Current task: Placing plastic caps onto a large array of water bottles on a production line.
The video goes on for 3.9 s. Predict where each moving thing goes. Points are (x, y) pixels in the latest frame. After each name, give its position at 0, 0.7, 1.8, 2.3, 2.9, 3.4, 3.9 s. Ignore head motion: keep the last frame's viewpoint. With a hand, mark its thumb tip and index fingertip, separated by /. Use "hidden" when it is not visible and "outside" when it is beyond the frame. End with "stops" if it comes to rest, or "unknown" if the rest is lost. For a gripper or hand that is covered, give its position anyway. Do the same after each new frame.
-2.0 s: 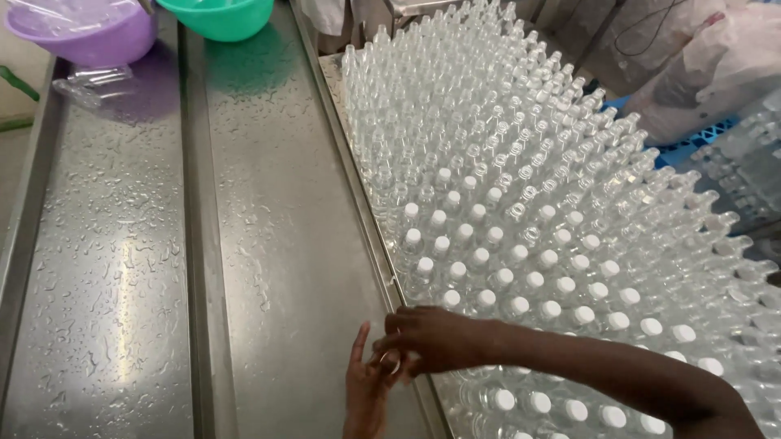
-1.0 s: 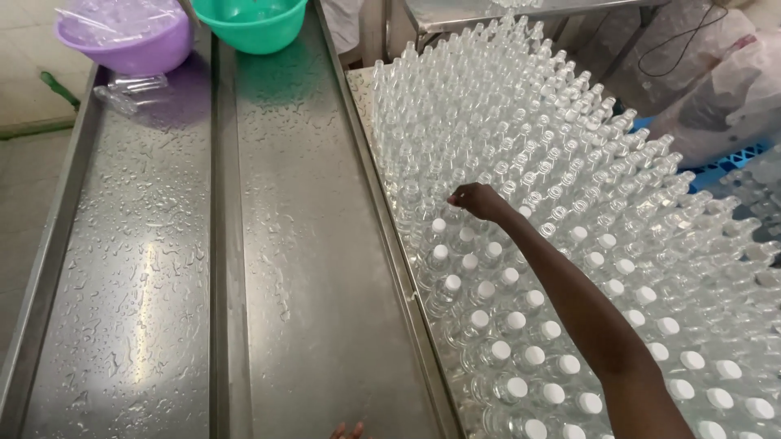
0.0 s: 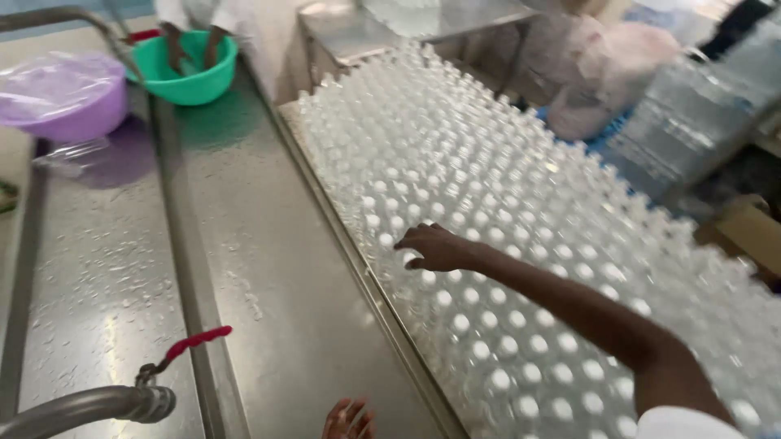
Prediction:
handful of white caps: hidden hidden outside outside outside (421, 434) outside
right hand: (404, 265)/(395, 246) outside outside outside outside outside outside

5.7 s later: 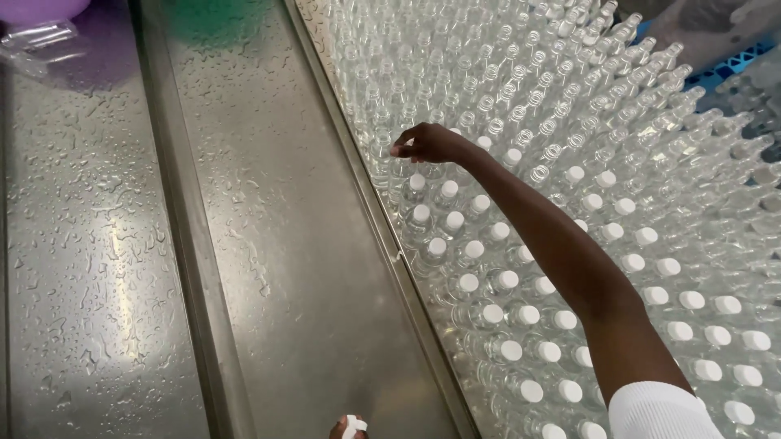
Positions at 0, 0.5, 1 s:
right hand: (390, 154)/(395, 152) (399, 167)/(400, 151) (401, 152)/(404, 153)

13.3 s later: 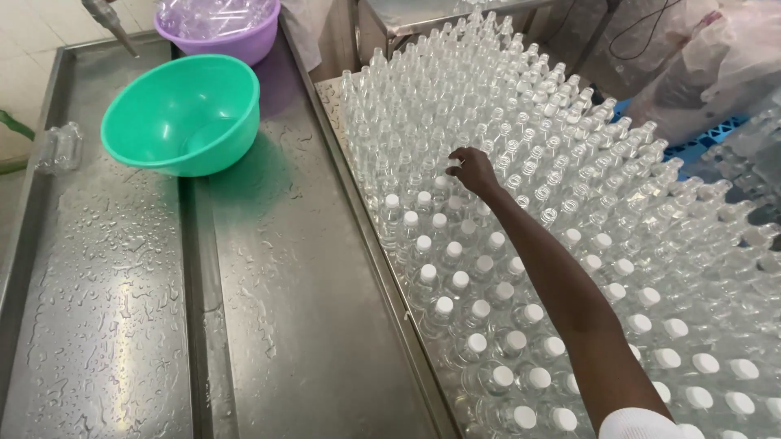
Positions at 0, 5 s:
right hand: (444, 172)/(448, 156) (379, 178)/(384, 180)

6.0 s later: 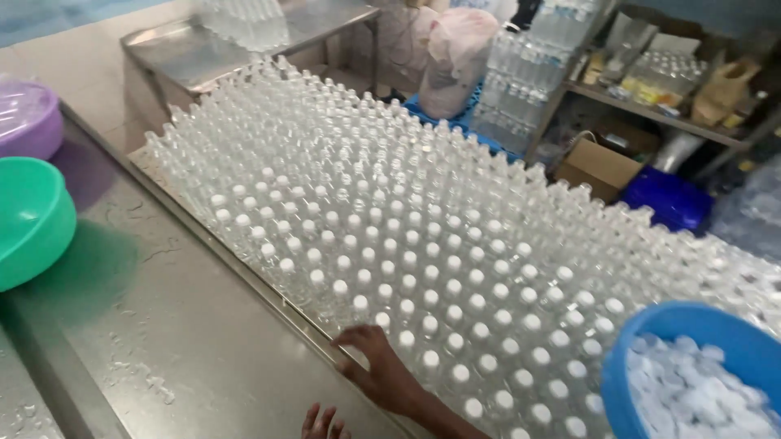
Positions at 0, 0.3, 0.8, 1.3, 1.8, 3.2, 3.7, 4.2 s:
handful of white caps: hidden hidden hidden outside (769, 410) hidden hidden (293, 379)
left hand: (304, 423)/(313, 401) outside/(412, 421) outside/(764, 395) outside outside unknown
right hand: (340, 363)/(333, 346) outside outside outside outside (342, 213)/(347, 206) (340, 207)/(340, 208) (337, 208)/(341, 202)

